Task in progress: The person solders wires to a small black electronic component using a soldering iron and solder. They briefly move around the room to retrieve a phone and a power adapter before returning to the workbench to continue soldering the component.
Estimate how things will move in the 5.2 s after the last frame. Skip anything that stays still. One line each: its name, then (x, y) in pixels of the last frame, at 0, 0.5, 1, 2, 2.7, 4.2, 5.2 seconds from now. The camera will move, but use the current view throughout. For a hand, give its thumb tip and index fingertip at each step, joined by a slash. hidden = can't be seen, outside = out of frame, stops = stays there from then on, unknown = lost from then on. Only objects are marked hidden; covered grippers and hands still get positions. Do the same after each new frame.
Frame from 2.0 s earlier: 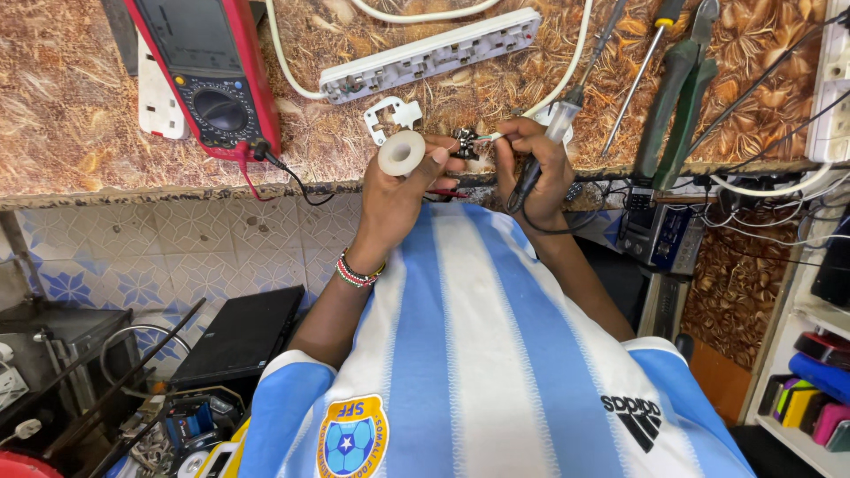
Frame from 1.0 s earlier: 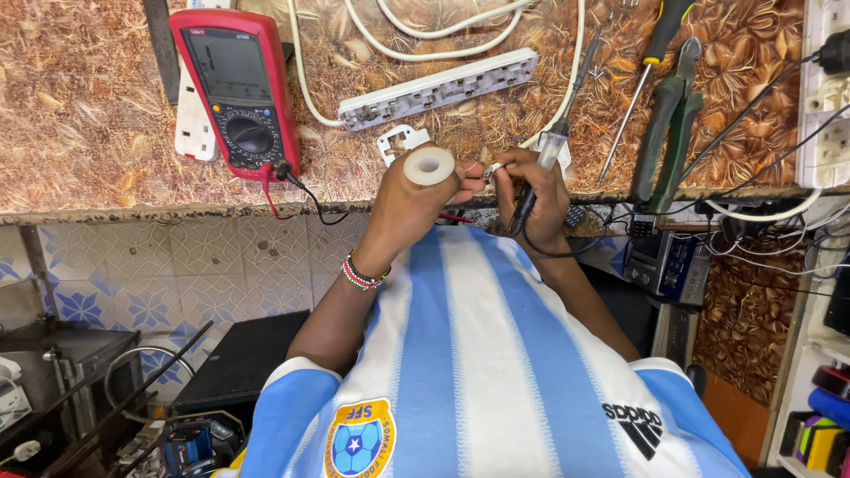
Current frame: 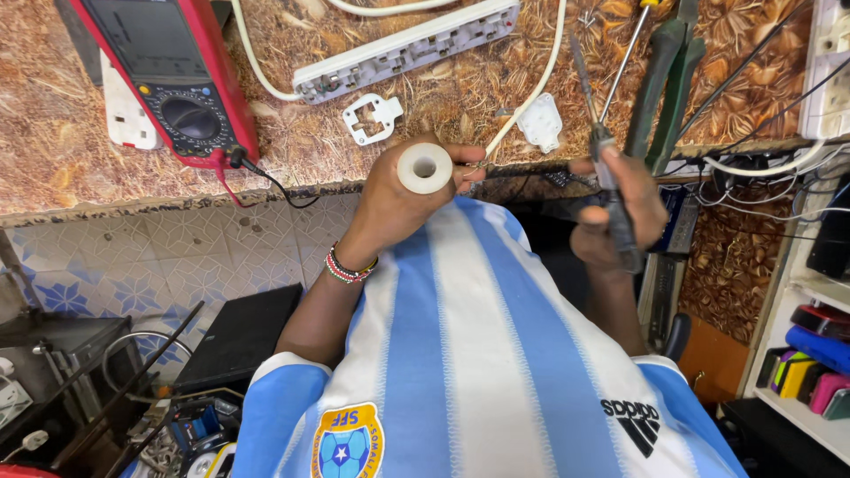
soldering iron: (604, 157) (607, 201) (591, 198) (585, 196) (583, 197) (580, 194) (620, 152)
white solder spool: (424, 169) (447, 192) (444, 188) (449, 191) (449, 191) (448, 190) (324, 188)
white power strip cord: (518, 114) (510, 121) (507, 122) (505, 126) stops
left hand: (467, 185)/(459, 181) (464, 199)/(465, 193) (460, 195)/(455, 190) (463, 191)/(457, 194) (463, 189)/(464, 193) (463, 186)/(464, 188) (361, 168)/(327, 151)
right hand: (594, 221)/(606, 156) (632, 208)/(622, 199) (614, 207)/(608, 195) (608, 204)/(600, 195) (603, 204)/(594, 194) (602, 199)/(590, 191) (620, 186)/(624, 174)

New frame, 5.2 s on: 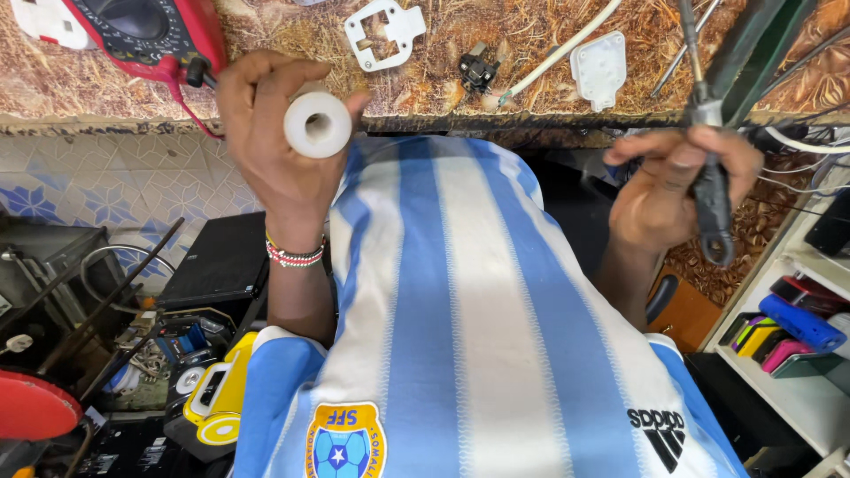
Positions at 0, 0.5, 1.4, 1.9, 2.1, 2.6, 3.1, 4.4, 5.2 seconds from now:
soldering iron: (705, 117) (576, 70) (596, 57) (608, 81) (583, 79) (546, 89) (602, 86) (683, 60) (666, 37)
white solder spool: (317, 125) (355, 115) (319, 87) stops
black plug insert: (477, 69) (477, 69) (477, 69) (483, 77) (475, 70) (459, 90) (480, 96) (484, 67) (532, 72)
white power strip cord: (551, 60) (558, 50) outside (637, 10) (642, 18) (619, 37) (636, 23) (640, 22) outside
left hand: (369, 104)/(323, 74) (404, 127)/(401, 110) (410, 164)/(372, 101) (496, 126)/(489, 61) (492, 120)/(493, 51) (486, 129)/(494, 66) (509, 139)/(517, 59) (523, 142)/(522, 39) (517, 136)/(524, 76)
right hand: (694, 161)/(702, 146) (511, 111)/(539, 103) (524, 108)/(548, 96) (538, 127)/(566, 119) (522, 124)/(539, 112) (494, 133)/(501, 126) (569, 143)/(558, 146) (578, 120)/(625, 108) (559, 133)/(615, 93)

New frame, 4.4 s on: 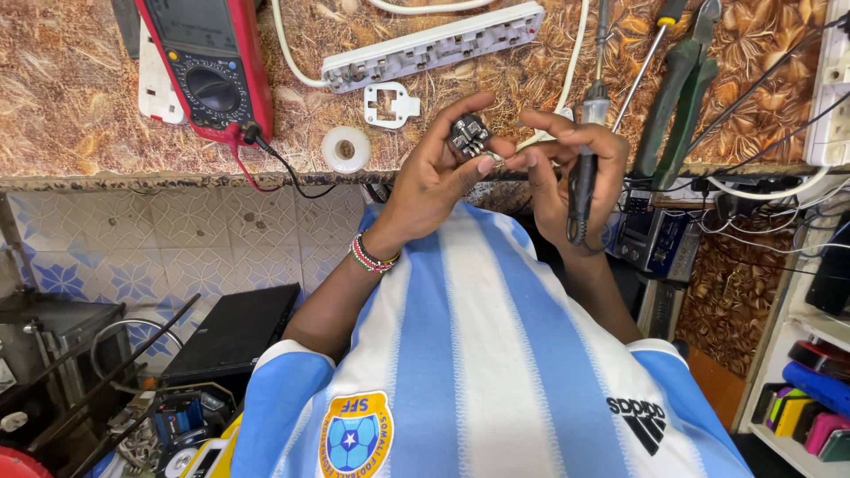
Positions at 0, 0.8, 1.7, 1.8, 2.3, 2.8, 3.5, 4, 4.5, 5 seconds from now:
soldering iron: (594, 112) (581, 99) (628, 103) (627, 104) (621, 110) (608, 114) (610, 104) (605, 110) (611, 109) (613, 122)
black plug insert: (467, 135) (508, 140) (539, 123) (538, 122) (535, 127) (527, 127) (522, 129) (517, 131) (521, 134) (528, 134)
white power strip cord: (564, 93) (583, 47) (563, 75) (562, 74) (550, 77) (552, 72) (552, 71) (553, 80) (555, 85) (557, 86)
left hand: (493, 173)/(487, 107) (495, 181)/(497, 140) (512, 167)/(514, 156) (512, 164)/(512, 159) (510, 172)/(504, 167) (514, 166)/(502, 161) (503, 163)/(494, 161) (499, 164)/(490, 164) (500, 167)/(490, 165) (512, 174)/(502, 167)
right hand: (532, 157)/(562, 145) (521, 169)/(554, 136) (548, 151)/(597, 140) (548, 154)/(596, 142) (531, 158)/(584, 145) (522, 154)/(567, 141) (526, 157)/(575, 138) (521, 157)/(571, 138) (526, 158)/(573, 139) (529, 166)/(576, 152)

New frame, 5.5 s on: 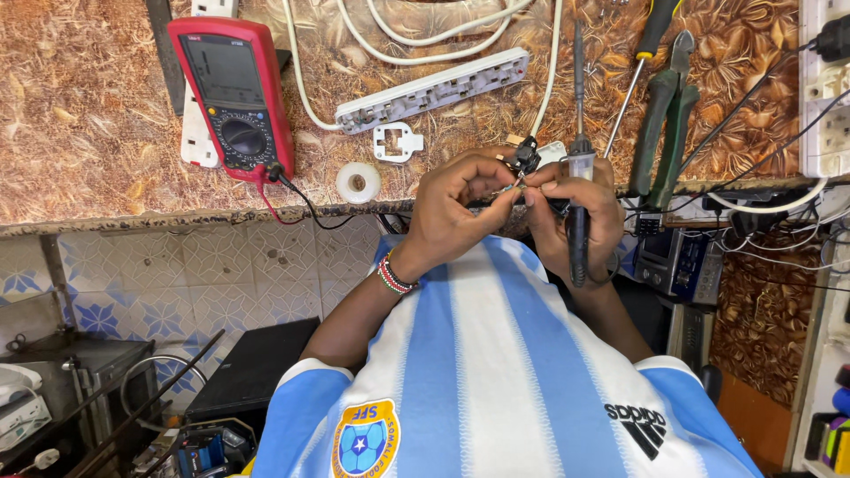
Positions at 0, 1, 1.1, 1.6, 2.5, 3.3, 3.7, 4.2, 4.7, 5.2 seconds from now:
soldering iron: (580, 165) (663, 228) (671, 239) (606, 193) (534, 174) (626, 265) (613, 263) (610, 268) (629, 262) (635, 245)
black plug insert: (523, 155) (499, 157) (497, 163) (513, 170) (499, 175) (503, 172) (499, 170) (501, 170) (507, 176) (506, 177)
white power strip cord: (543, 109) (530, 118) (523, 119) (522, 120) (530, 107) (513, 133) stops
left hand: (516, 199)/(509, 187) (491, 192)/(480, 195) (485, 195)/(476, 198) (503, 200)/(493, 203) (499, 206)/(488, 201) (493, 210)/(480, 207) (492, 210)/(477, 207) (493, 209)/(480, 208) (491, 213)/(481, 211) (492, 216)/(481, 212)
right hand: (525, 194)/(543, 199) (663, 267)/(663, 227) (678, 275)/(692, 235) (554, 234)/(578, 225) (504, 193)/(497, 191) (637, 288)/(635, 271) (617, 288)/(616, 279) (613, 296)/(608, 287) (647, 279)/(638, 266) (659, 260)/(646, 246)

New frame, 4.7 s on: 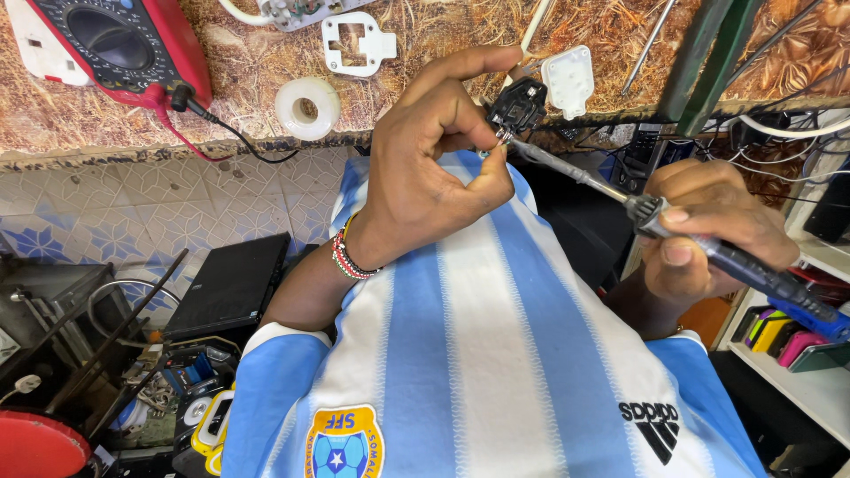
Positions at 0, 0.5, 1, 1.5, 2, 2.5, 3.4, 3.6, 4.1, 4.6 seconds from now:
soldering iron: (660, 222) (674, 202) (675, 201) (698, 205) (721, 200) (734, 162) (682, 97) (686, 96) (672, 102) (646, 101)
black plug insert: (518, 106) (517, 108) (517, 108) (515, 111) (516, 114) (518, 117) (518, 117) (519, 119) (522, 121) (526, 123)
left hand: (491, 158)/(480, 160) (492, 163)/(480, 162) (492, 164)/(481, 163) (492, 164)/(481, 163) (493, 166)/(479, 165) (494, 168)/(483, 167) (496, 172)/(484, 167) (496, 171)/(485, 169) (497, 171)/(486, 172) (502, 177)/(492, 173)
right hand: (682, 247)/(670, 226) (707, 228)/(686, 202) (707, 225)/(684, 199) (734, 232)/(718, 206) (752, 232)/(741, 206) (740, 217)/(746, 185) (610, 161)/(641, 134) (618, 160)/(643, 132) (611, 165)/(626, 135) (547, 172)/(600, 144)

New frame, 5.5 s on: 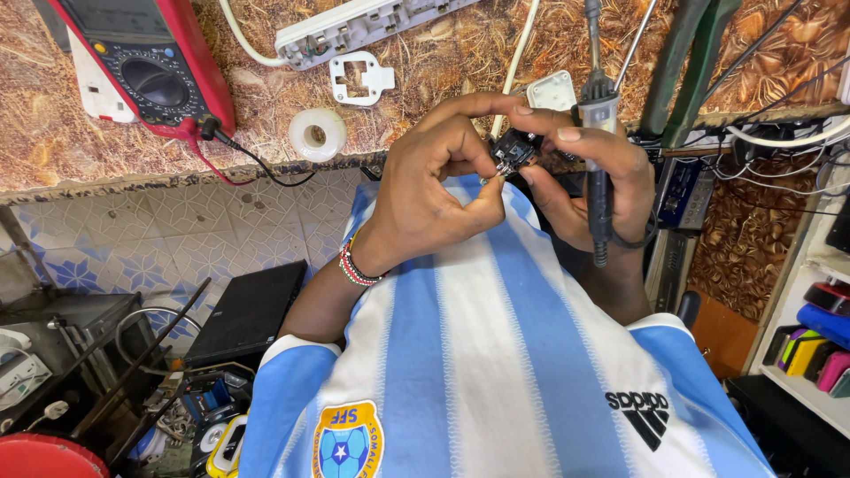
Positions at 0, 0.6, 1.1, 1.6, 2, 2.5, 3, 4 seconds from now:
soldering iron: (598, 116) (601, 110) (623, 107) (639, 91) (638, 92) (647, 98) (653, 97) (623, 105)
black plug insert: (515, 149) (515, 148) (529, 142) (540, 129) (539, 126) (544, 131) (547, 126) (533, 129)
white power strip cord: (514, 66) (514, 64) (510, 63) (508, 68) (505, 71) (511, 69) (505, 67) (510, 50)
left hand: (498, 191)/(486, 184) (500, 192)/(491, 180) (513, 190)/(502, 175) (504, 174)/(501, 157) (501, 168)/(498, 159) (497, 173)/(496, 162) (503, 160)/(500, 157) (506, 164)/(494, 161)
right hand: (526, 183)/(563, 149) (528, 180)/(571, 143) (538, 178)/(593, 142) (542, 166)/(606, 123) (541, 164)/(607, 125) (542, 171)/(615, 135) (547, 164)/(621, 135) (538, 169)/(588, 137)

